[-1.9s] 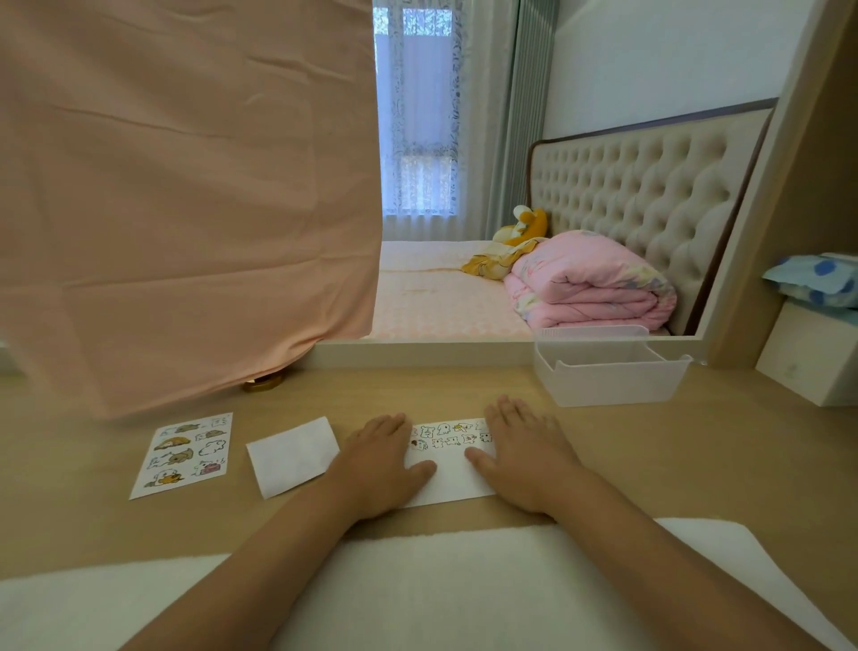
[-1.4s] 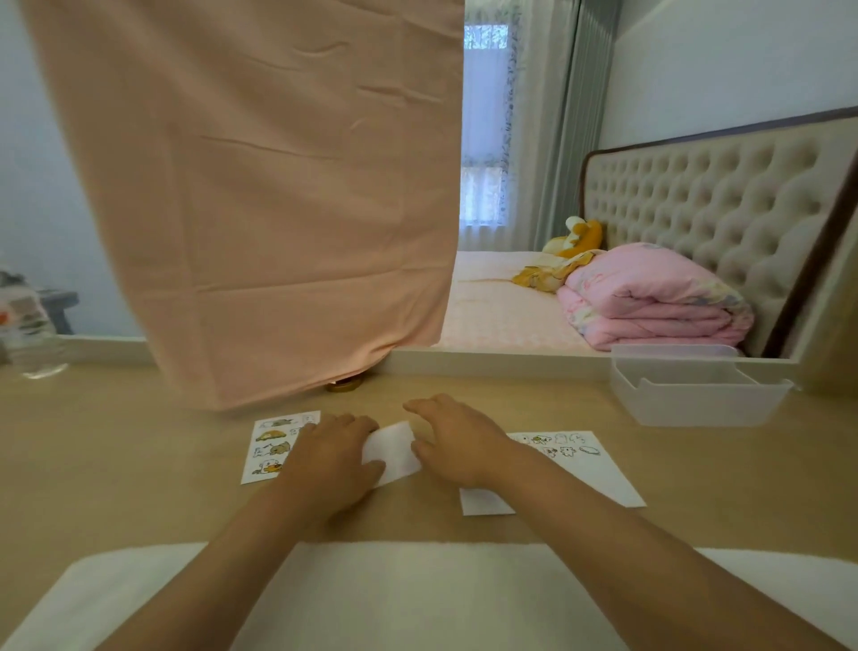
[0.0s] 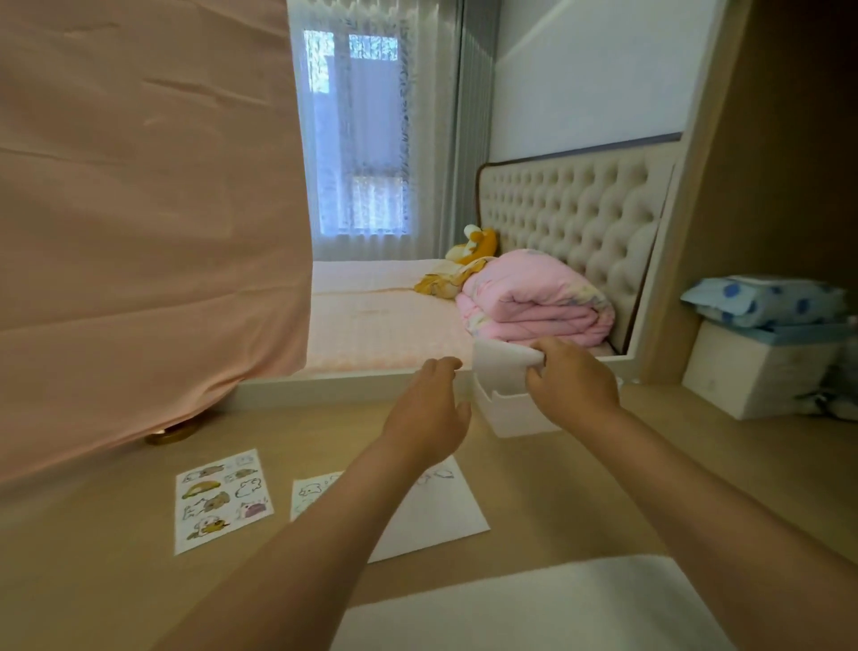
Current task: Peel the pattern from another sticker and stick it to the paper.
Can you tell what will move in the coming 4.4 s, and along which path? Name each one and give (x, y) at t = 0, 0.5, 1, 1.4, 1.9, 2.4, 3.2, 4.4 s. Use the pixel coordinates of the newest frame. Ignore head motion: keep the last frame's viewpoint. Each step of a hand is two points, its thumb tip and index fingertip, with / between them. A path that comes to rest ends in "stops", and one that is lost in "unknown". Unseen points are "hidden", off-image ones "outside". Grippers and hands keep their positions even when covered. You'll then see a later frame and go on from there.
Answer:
blank white sticker backing sheet: (507, 365) (521, 405) (534, 402) stops
cartoon sticker sheet: (221, 499) (221, 499) (221, 499) (236, 493) (221, 500) (228, 472) (230, 438) (199, 472)
left hand: (468, 397)/(459, 359) (520, 423)/(502, 376) (424, 422)/(416, 378) (243, 494)/(247, 450) (233, 514)/(236, 489) (204, 478)/(194, 497) (207, 468)/(222, 472) (205, 469)/(220, 477)
right hand: (532, 365)/(532, 359) (532, 387)/(520, 395) (436, 402)/(423, 389) (287, 486)/(284, 452) (250, 519)/(238, 481) (282, 465)/(257, 446) (230, 476)/(225, 466) (228, 463)/(218, 471)

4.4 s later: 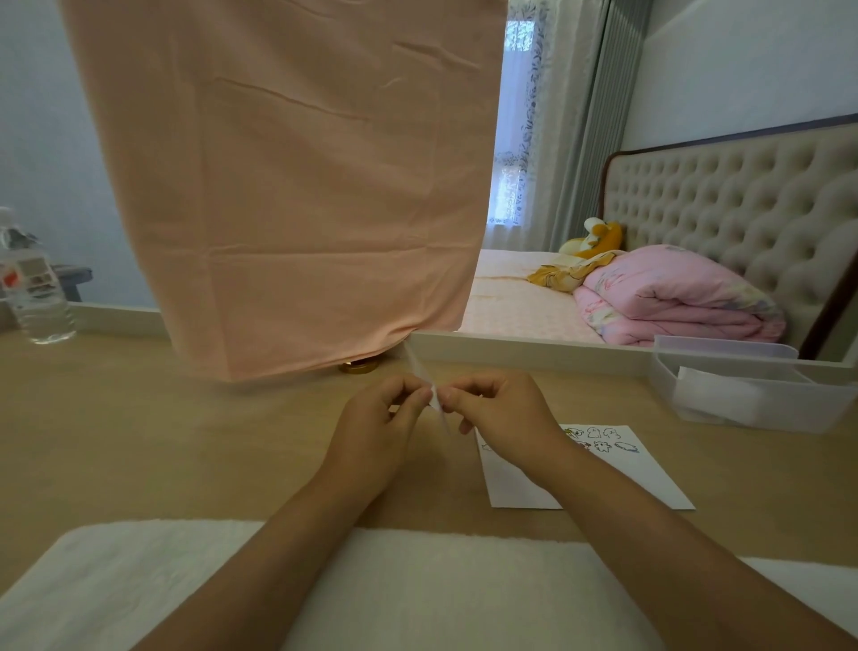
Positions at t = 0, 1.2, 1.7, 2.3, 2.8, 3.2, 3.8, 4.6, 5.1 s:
cartoon sticker sheet: (429, 388) (426, 387) (453, 403) (468, 418) (442, 399) (441, 408) (443, 414) (435, 387) (437, 398)
white paper decorated with stickers: (585, 466) (585, 466) (585, 466) (585, 466) (584, 467) (584, 469) (586, 469) (572, 469) (566, 471)
left hand: (427, 388)/(439, 398) (425, 384)/(439, 389) (413, 379)/(430, 391) (435, 407)/(447, 416) (423, 382)/(439, 384) (429, 383)/(443, 390) (429, 385)/(446, 394) (430, 373)/(443, 376) (420, 377)/(439, 380)
right hand: (444, 388)/(436, 393) (438, 389)/(432, 387) (452, 382)/(436, 340) (462, 372)/(462, 365) (436, 386)/(434, 372) (435, 388)/(432, 377) (437, 391)/(431, 383) (436, 380)/(435, 371) (432, 381)/(431, 369)

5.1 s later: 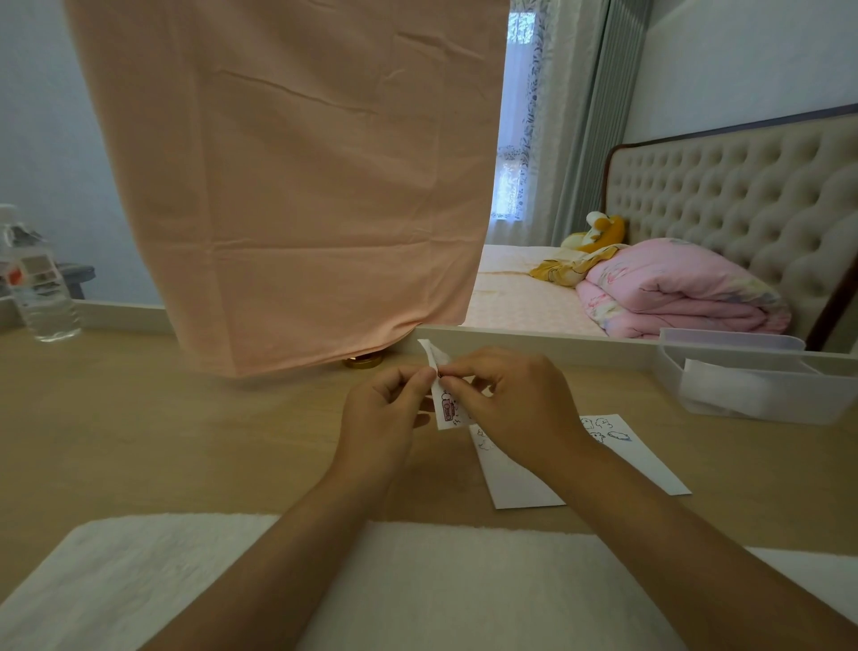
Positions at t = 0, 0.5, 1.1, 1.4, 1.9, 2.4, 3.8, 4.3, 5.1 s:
cartoon sticker sheet: (445, 391) (445, 393) (447, 397) (451, 395) (452, 399) (456, 405) (454, 389) (447, 402) (458, 388)
left hand: (427, 370)/(446, 373) (433, 376)/(449, 383) (431, 378)/(448, 381) (432, 378)/(448, 378) (441, 382)/(447, 367) (432, 383)/(442, 376) (435, 380)/(442, 373) stops
right hand: (439, 374)/(438, 361) (443, 375)/(442, 368) (439, 380)/(441, 369) (449, 372)/(445, 369) (451, 376)/(446, 370) (453, 374)/(446, 378) (453, 366)/(446, 373) (450, 369)/(443, 382) (452, 365)/(447, 375)

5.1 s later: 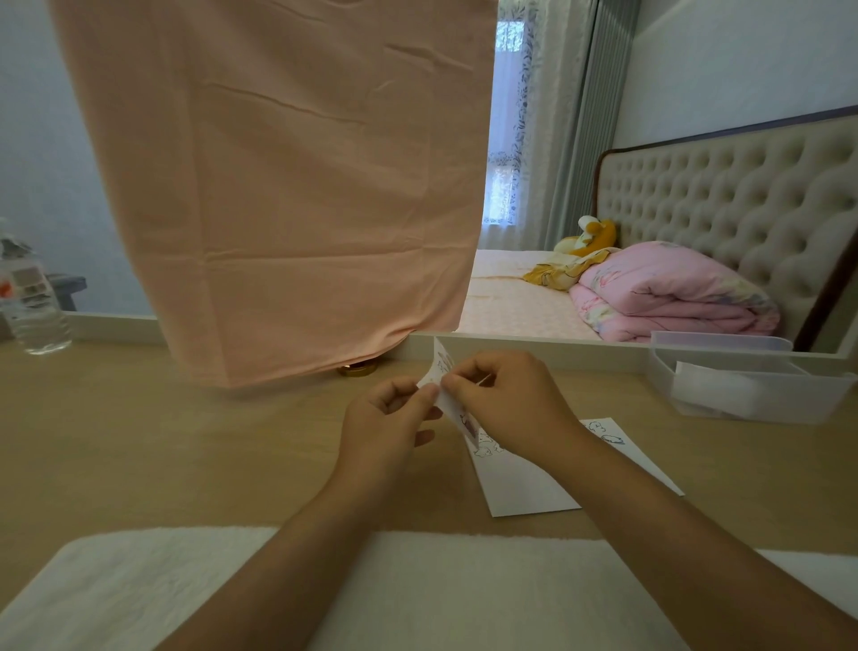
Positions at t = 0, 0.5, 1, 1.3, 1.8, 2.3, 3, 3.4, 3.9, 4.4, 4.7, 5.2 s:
cartoon sticker sheet: (452, 395) (448, 387) (446, 396) (444, 414) (437, 416) (434, 410) (441, 433) (436, 438) (405, 435) (396, 475) stops
small orange cartoon sticker: hidden hidden hidden hidden hidden (462, 395) (425, 374) (414, 378) (406, 372) (423, 376) (434, 372) (447, 386)
left hand: (431, 384)/(436, 378) (426, 380)/(432, 375) (420, 383)/(432, 369) (444, 387)/(431, 354) (418, 396)/(445, 375) (406, 384)/(423, 361) (432, 388)/(426, 367) (412, 377)/(417, 374) (401, 371)/(412, 371) (411, 374)/(434, 372) (414, 375)/(437, 365) (418, 392)/(430, 387)
right hand: (445, 372)/(441, 383) (426, 387)/(437, 379) (439, 381)/(439, 385) (444, 378)/(436, 388) (440, 382)/(440, 391) (441, 346)/(440, 373) (447, 375)/(447, 383) (441, 385)/(440, 396) (441, 398)/(439, 404) (436, 379)/(432, 379) (442, 375)/(439, 377) (457, 387)/(453, 398)

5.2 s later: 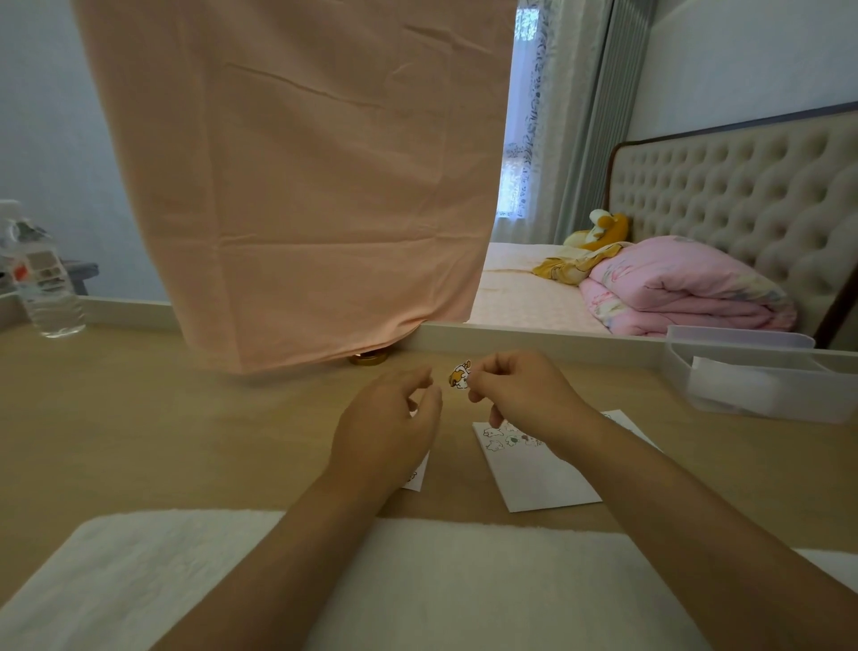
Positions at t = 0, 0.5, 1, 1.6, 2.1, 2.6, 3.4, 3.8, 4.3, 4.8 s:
white paper decorated with stickers: (570, 462) (570, 462) (570, 462) (570, 462) (570, 462) (570, 462) (570, 462) (570, 462) (570, 462) (680, 468)
small orange cartoon sticker: (461, 376) (452, 401) (449, 377) (473, 380) (518, 457) (512, 466) stops
left hand: (433, 381)/(444, 376) (448, 397)/(448, 406) (444, 375)/(452, 377) (441, 397)/(440, 375) (503, 459)/(505, 426) (488, 456)/(506, 427) (500, 455)/(502, 425) (503, 456)/(505, 431) (517, 471)/(513, 444) (523, 477)/(506, 441)
right hand: (472, 377)/(467, 387) (468, 396)/(456, 400) (457, 370)/(456, 384) (477, 368)/(481, 380) (515, 441)/(526, 456) (503, 447)/(517, 460) (499, 460)/(515, 421) (535, 479)/(502, 453) (539, 473)/(509, 449) (540, 471)/(510, 448)

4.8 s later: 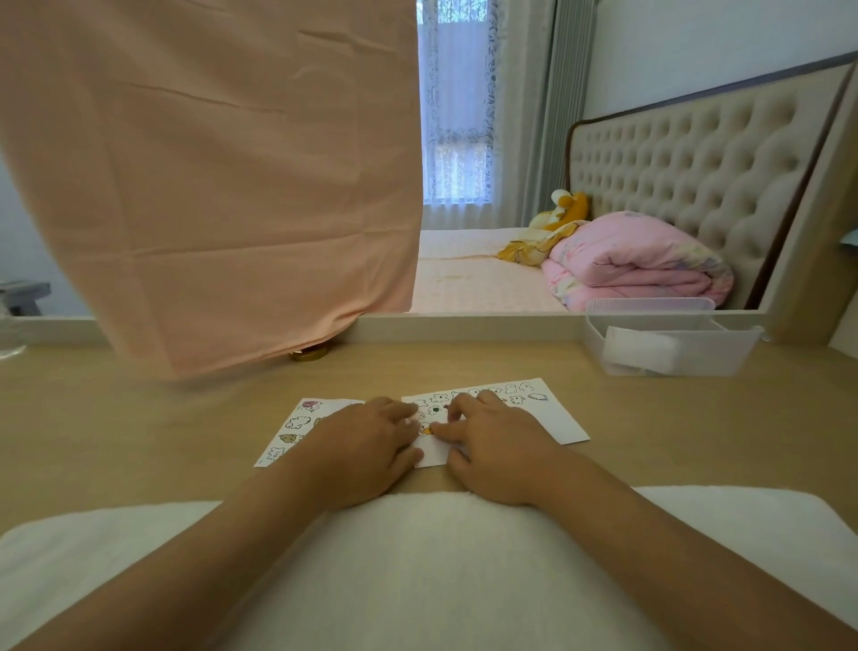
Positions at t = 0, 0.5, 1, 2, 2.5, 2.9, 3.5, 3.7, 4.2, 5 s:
cartoon sticker sheet: (300, 430) (300, 430) (300, 430) (332, 433) (332, 435) (344, 430) (370, 373) (371, 369) (347, 369) (361, 371)
left hand: (427, 448)/(425, 419) (422, 451)/(434, 438) (414, 446)/(415, 452) (325, 448)/(327, 393) (338, 463)/(337, 399) (345, 443)/(341, 402) (322, 355)/(315, 373) (352, 370)/(360, 389) (351, 387)/(355, 401) (355, 383)/(364, 381)
right hand: (449, 442)/(428, 425) (450, 441)/(423, 426) (446, 446)/(430, 436) (360, 419)/(354, 396) (365, 448)/(331, 413) (363, 443)/(335, 407) (401, 368)/(377, 349) (407, 360)/(390, 346) (369, 387)/(356, 375) (367, 377)/(360, 381)

